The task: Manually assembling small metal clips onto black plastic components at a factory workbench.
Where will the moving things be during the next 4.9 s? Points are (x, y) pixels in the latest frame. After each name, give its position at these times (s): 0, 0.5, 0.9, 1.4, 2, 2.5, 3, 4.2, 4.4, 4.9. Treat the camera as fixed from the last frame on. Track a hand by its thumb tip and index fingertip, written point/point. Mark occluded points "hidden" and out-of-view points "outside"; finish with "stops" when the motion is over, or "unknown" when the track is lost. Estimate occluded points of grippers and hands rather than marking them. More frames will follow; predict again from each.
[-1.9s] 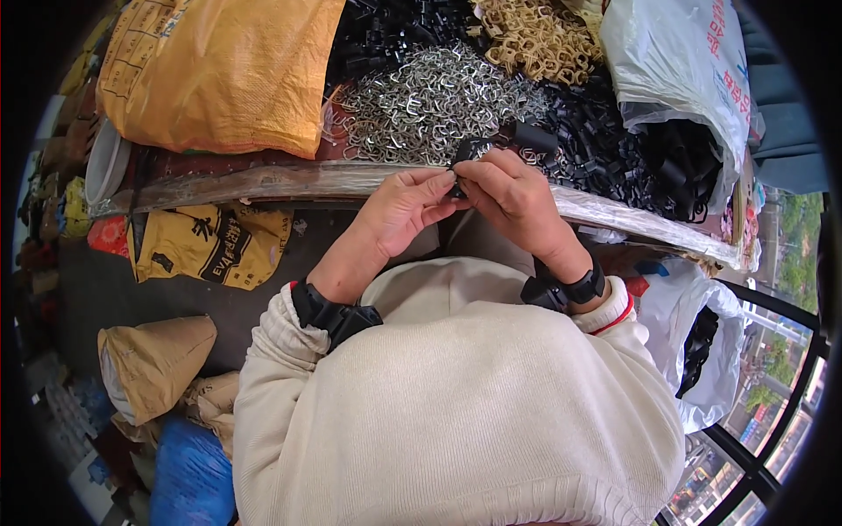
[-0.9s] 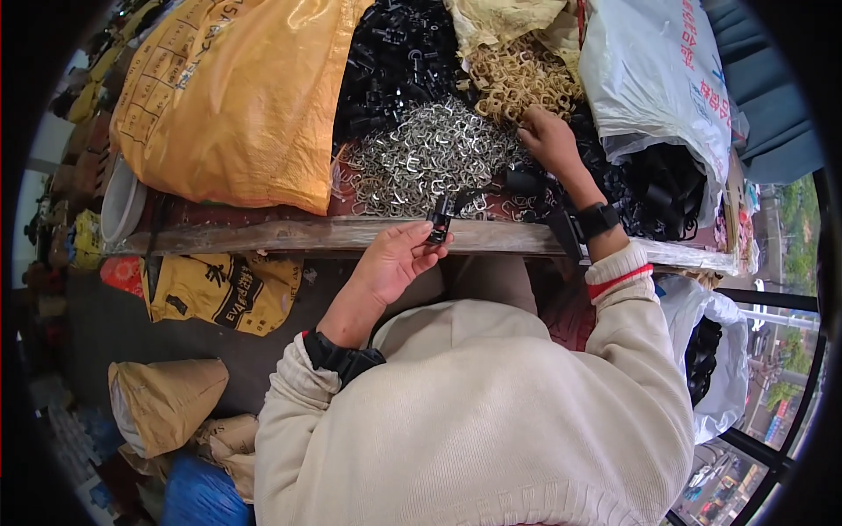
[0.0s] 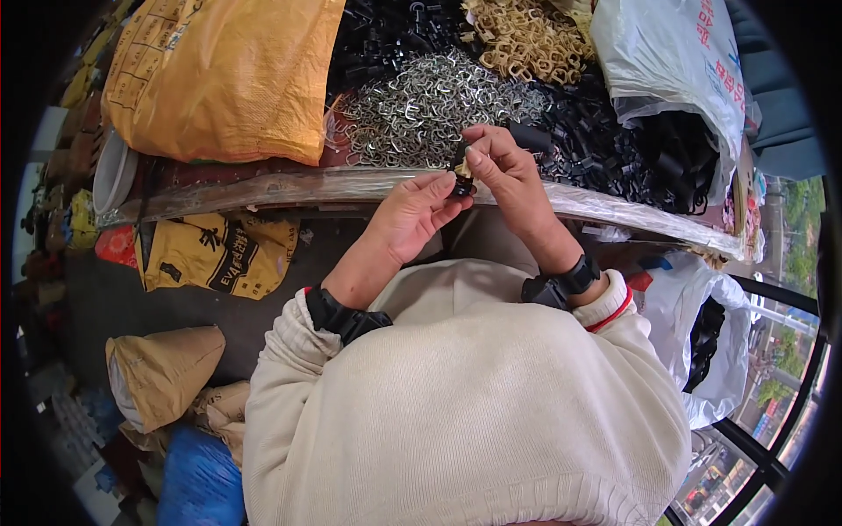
black plastic stem component: (463, 174) (460, 179) (467, 180) (470, 180) (476, 182) (477, 194) (477, 188) (466, 195) stops
tan plastic ring clip: (463, 168) (460, 179) (464, 186) (468, 187) (476, 185) (473, 186) (471, 188) (459, 200) stops
small black plastic cap: hidden hidden hidden hidden (487, 186) (480, 189) (472, 189) (460, 199) stops
black cylindrical handle with strap: (529, 137) (529, 137) (529, 137) (529, 137) (529, 137) (529, 137) (528, 133) (558, 138) (531, 151) (504, 191)
left hand: (446, 176)/(455, 175) (443, 181)/(452, 180) (454, 187)/(468, 187) (458, 188)/(469, 182) (463, 182)/(473, 176) (466, 191)/(476, 190) (463, 189)/(475, 194) (448, 196)/(463, 200) (444, 191)/(462, 196) (448, 196)/(462, 191)
right hand: (468, 160)/(469, 165) (467, 159)/(462, 167) (528, 160)/(530, 155) (546, 161)/(548, 149) (496, 187)/(486, 169) (483, 194)/(486, 173) (539, 144)/(544, 119) (565, 126)/(560, 131) (526, 157)/(528, 149) (491, 209)/(494, 171)

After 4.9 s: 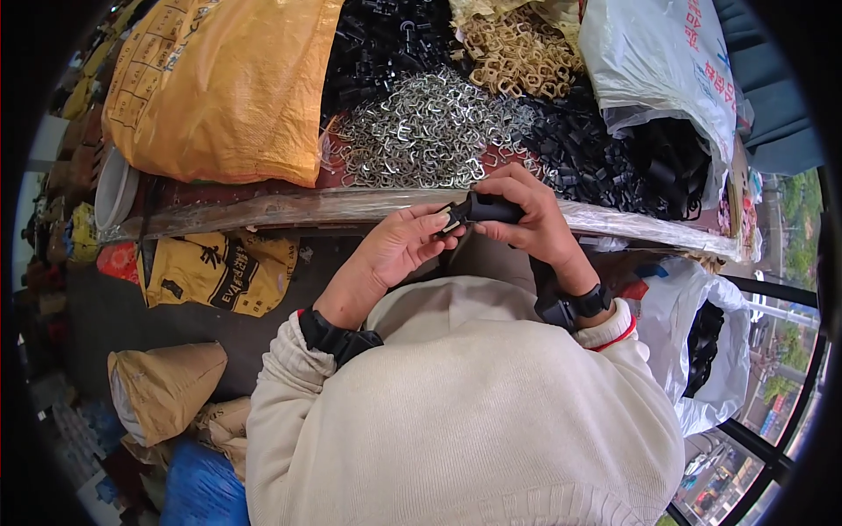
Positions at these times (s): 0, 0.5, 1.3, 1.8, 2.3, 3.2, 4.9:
black plastic stem component: (454, 217) (452, 223) (451, 234) (447, 201) (447, 210) hidden hidden
black cylindrical handle with strap: (493, 209) (486, 219) (477, 236) (475, 213) (474, 228) (473, 246) hidden
left hand: (440, 216)/(454, 210) (439, 220)/(451, 211) (444, 225)/(452, 225) (460, 221)/(446, 175) (461, 231)/(439, 160) (449, 222)/(447, 186) (405, 107)/(407, 96)
right hand: (482, 226)/(484, 189) (483, 235)/(478, 199) (470, 252)/(470, 220) (465, 230)/(472, 195) (478, 274)/(447, 188) (462, 261)/(450, 231) unknown

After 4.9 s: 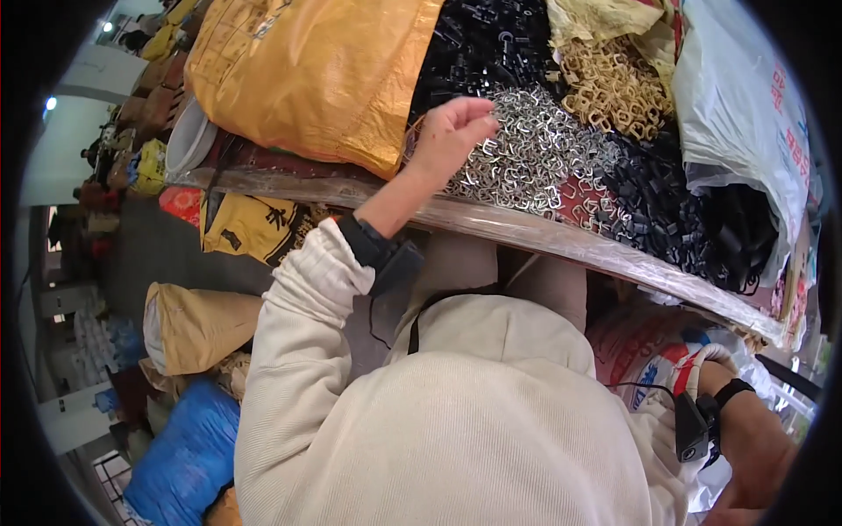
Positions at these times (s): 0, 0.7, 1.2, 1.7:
left hand: (494, 120)/(496, 109) (494, 81)/(497, 70) (501, 78)/(501, 62) (498, 83)/(486, 73)

